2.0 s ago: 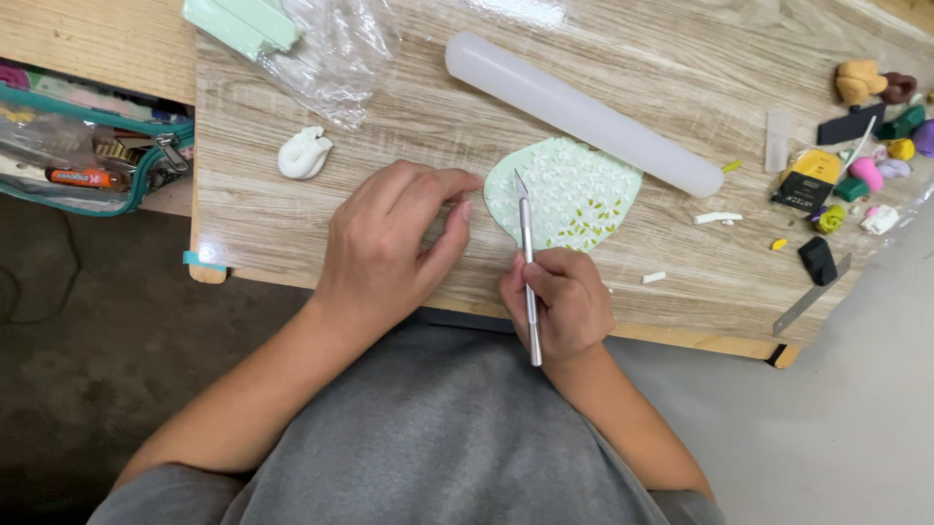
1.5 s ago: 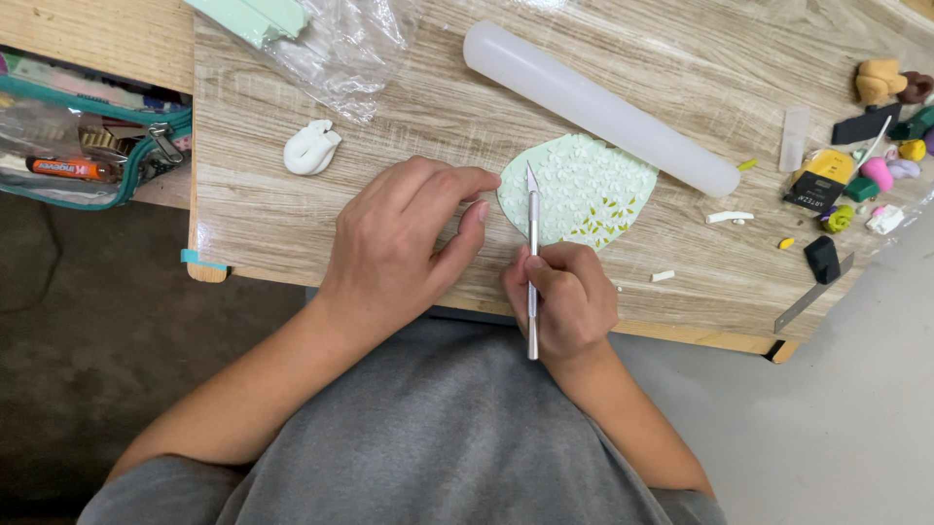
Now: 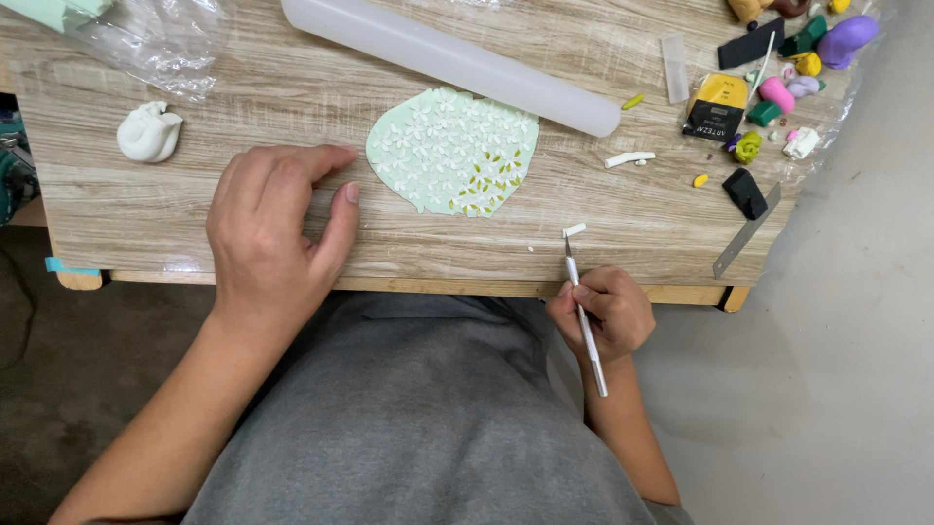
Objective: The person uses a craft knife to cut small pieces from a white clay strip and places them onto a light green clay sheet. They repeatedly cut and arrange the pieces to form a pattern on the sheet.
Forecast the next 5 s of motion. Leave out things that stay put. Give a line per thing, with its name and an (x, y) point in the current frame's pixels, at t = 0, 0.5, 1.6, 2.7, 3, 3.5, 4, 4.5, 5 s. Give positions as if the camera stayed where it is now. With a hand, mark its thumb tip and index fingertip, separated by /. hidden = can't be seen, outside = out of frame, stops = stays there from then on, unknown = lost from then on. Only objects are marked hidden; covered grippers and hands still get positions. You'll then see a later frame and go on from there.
silver craft knife: (584, 318) (580, 318) (506, 176) (480, 174) (596, 253) (589, 322) (584, 317) (571, 316) (583, 211)
left hand: (343, 177)/(342, 155) (341, 177)/(344, 155) (322, 143)/(324, 126) (319, 134)/(326, 121) (331, 143)/(337, 127) (335, 146)/(348, 138) (336, 150)/(348, 138) (339, 143)/(348, 134) (335, 140)/(341, 120)
right hand: (572, 279)/(584, 301) (569, 280)/(578, 297) (501, 185)/(526, 179) (476, 181)/(497, 201) (570, 232)/(597, 227) (576, 280)/(590, 297) (570, 273)/(582, 297) (564, 273)/(573, 292) (518, 215)/(530, 196)

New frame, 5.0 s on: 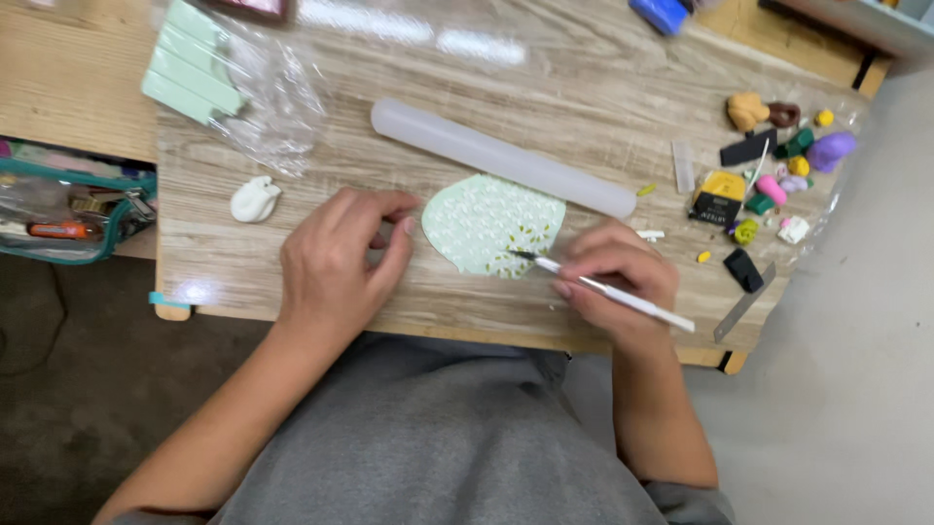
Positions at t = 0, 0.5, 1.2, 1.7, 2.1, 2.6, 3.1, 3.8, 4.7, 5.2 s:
silver craft knife: (604, 289) (574, 154) (524, 130) (521, 134) (523, 138) (667, 327) (658, 364) (654, 363) (628, 374) (604, 377)
translucent white rolling pin: (504, 159) (504, 159) (504, 159) (504, 159) (504, 159) (504, 159) (504, 159) (505, 164) (353, 81) (354, 97)
left hand: (406, 220)/(412, 206) (396, 212)/(400, 202) (392, 213)/(399, 201) (392, 214)/(399, 200) (396, 217)/(402, 202) (404, 216)/(413, 203) (400, 204)/(420, 197) (423, 172)/(441, 145) (368, 190)/(385, 194) (386, 201)/(406, 221)
right hand: (548, 287)/(559, 272) (505, 180)/(512, 160) (480, 170)/(512, 128) (473, 174)/(505, 130) (474, 177)/(503, 138) (634, 307)/(653, 303) (634, 326)/(653, 337) (637, 320)/(652, 326) (609, 324)/(629, 341) (587, 326)/(600, 351)

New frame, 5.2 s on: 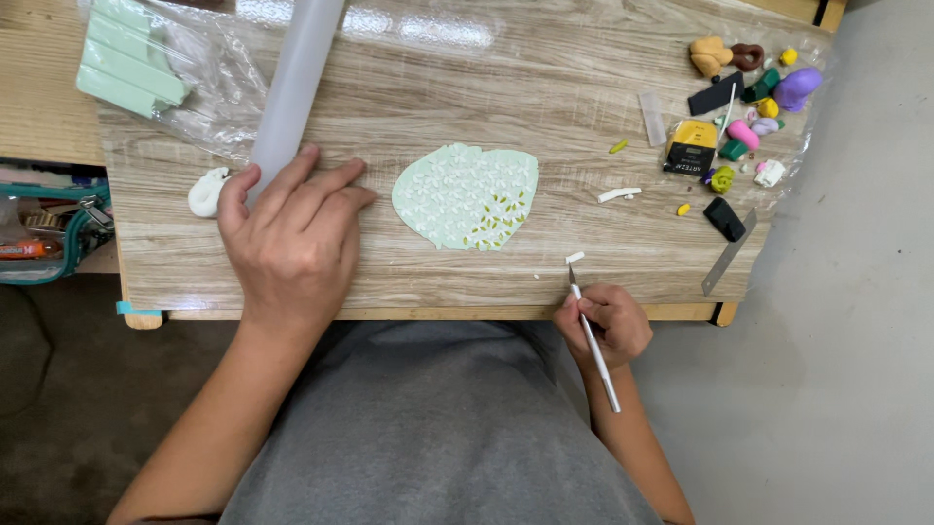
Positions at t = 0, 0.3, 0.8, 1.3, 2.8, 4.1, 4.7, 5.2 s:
silver craft knife: (593, 340) (588, 337) (581, 338) (606, 334) (457, 290) (296, 115) (304, 113) (290, 104)
translucent white rolling pin: (298, 73) (279, 78) (281, 91) (296, 41) outside stops
left hand: (345, 179)/(369, 198) (338, 180)/(366, 191) (355, 187)/(367, 192) (283, 135)/(298, 74) (376, 222)/(389, 191) (359, 156)/(315, 79) (363, 154)/(326, 83) (356, 157)/(339, 116)
right hand: (570, 291)/(586, 314) (567, 290)/(580, 310) (564, 290)/(575, 311) (577, 290)/(593, 303) (413, 241)/(444, 253) (491, 305)/(483, 279) (487, 303)/(478, 279) (489, 308)/(474, 280)

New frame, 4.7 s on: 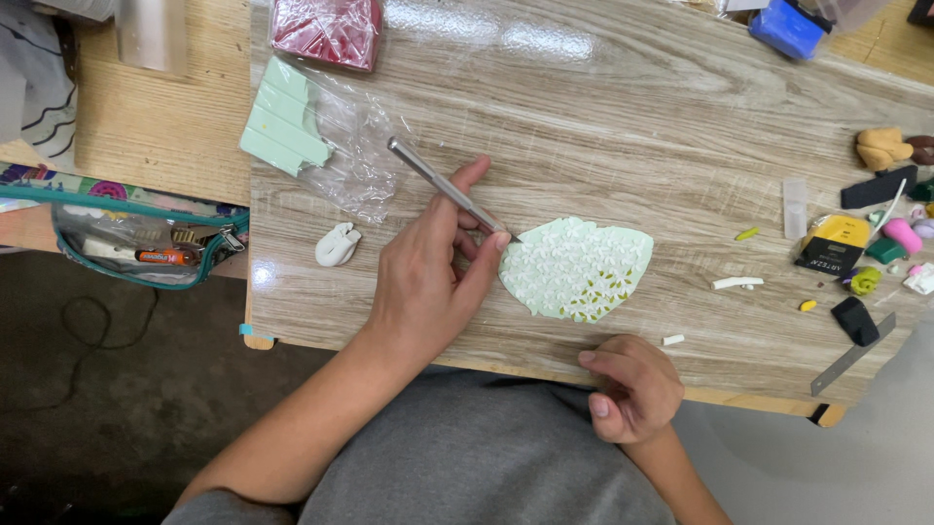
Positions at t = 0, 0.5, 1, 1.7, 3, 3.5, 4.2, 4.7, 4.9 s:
silver craft knife: (452, 191) (444, 186) (683, 450) (679, 427) (550, 415) (437, 302) (444, 302) (480, 386) (560, 406)
left hand: (502, 235)/(480, 165) (496, 241)/(490, 202) (657, 427)/(683, 410) (617, 411)/(623, 396) (548, 376)/(551, 364) (490, 276)/(488, 275) (490, 278)/(490, 276) (525, 338)/(519, 340) (564, 350)/(546, 379)
right hand: (599, 395)/(587, 360) (601, 402)/(584, 361) (654, 414)/(673, 426) (670, 378)/(674, 400) (524, 379)/(527, 377) (496, 346)/(504, 316) (494, 348)/(513, 331) (515, 409)/(510, 407) (534, 398)/(529, 416)

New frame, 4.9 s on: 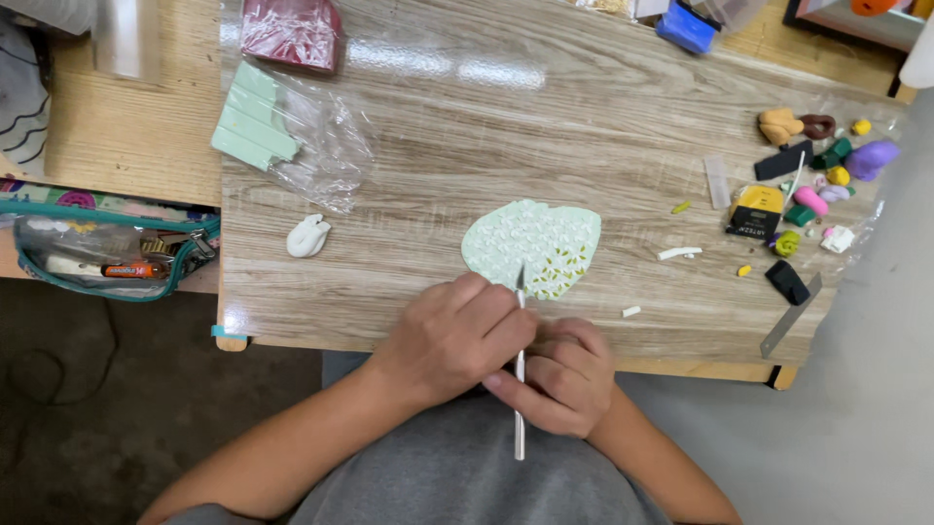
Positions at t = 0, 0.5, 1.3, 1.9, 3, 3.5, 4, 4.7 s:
silver craft knife: (521, 362) (662, 379) (656, 405) (635, 395) (667, 335) (596, 297) (585, 291) (643, 401)
left hand: (518, 303)/(505, 334) (494, 307)/(495, 302) (445, 262)/(446, 263) (445, 259)/(445, 262) (450, 258)/(453, 260) (456, 257)/(456, 254) (456, 254)/(459, 253) (461, 257)/(464, 258)
right hand: (499, 364)/(495, 378) (646, 367)/(657, 329) (630, 355)/(645, 378) (621, 349)/(627, 366) (661, 330)/(654, 309) (586, 286)/(594, 300) (579, 283)/(582, 298) (621, 351)/(635, 371)

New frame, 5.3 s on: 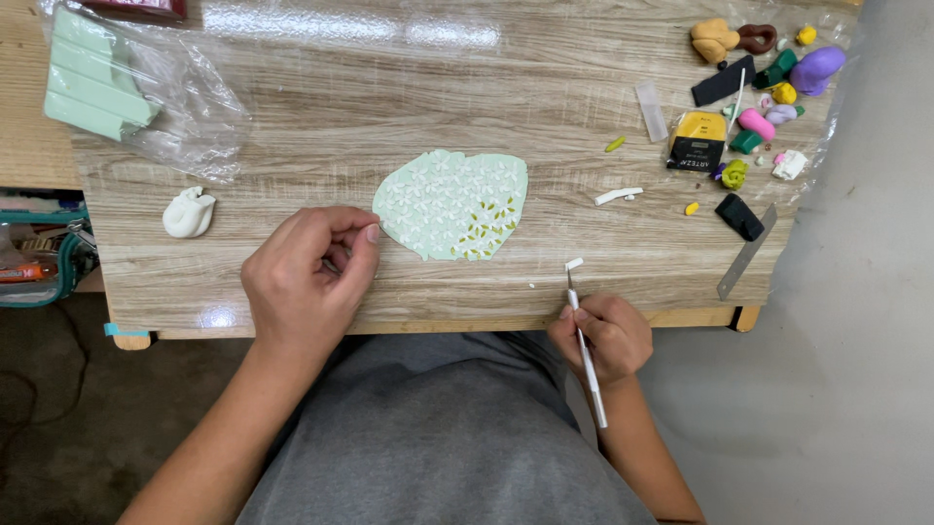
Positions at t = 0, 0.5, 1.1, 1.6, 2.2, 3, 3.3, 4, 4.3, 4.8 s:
silver craft knife: (585, 350) (571, 347) (643, 340) (586, 348) (623, 280) (606, 133) (607, 138) (606, 138) (664, 231) (601, 356)
left hand: (368, 220)/(367, 220) (371, 222)/(370, 220) (366, 215)/(368, 210) (369, 211)/(371, 210) (371, 216)/(373, 211) (370, 207)/(372, 199) (371, 209)/(372, 199) (371, 208)/(372, 198) (366, 204)/(371, 204) (374, 215)/(376, 213)
right hand: (569, 303)/(577, 320) (562, 302)/(565, 321) (595, 292)/(617, 305) (566, 303)/(573, 321) (575, 256)/(591, 249) (567, 140)/(607, 127) (573, 142)/(609, 130) (563, 141)/(605, 131) (639, 205)/(681, 213) (569, 304)/(583, 324)

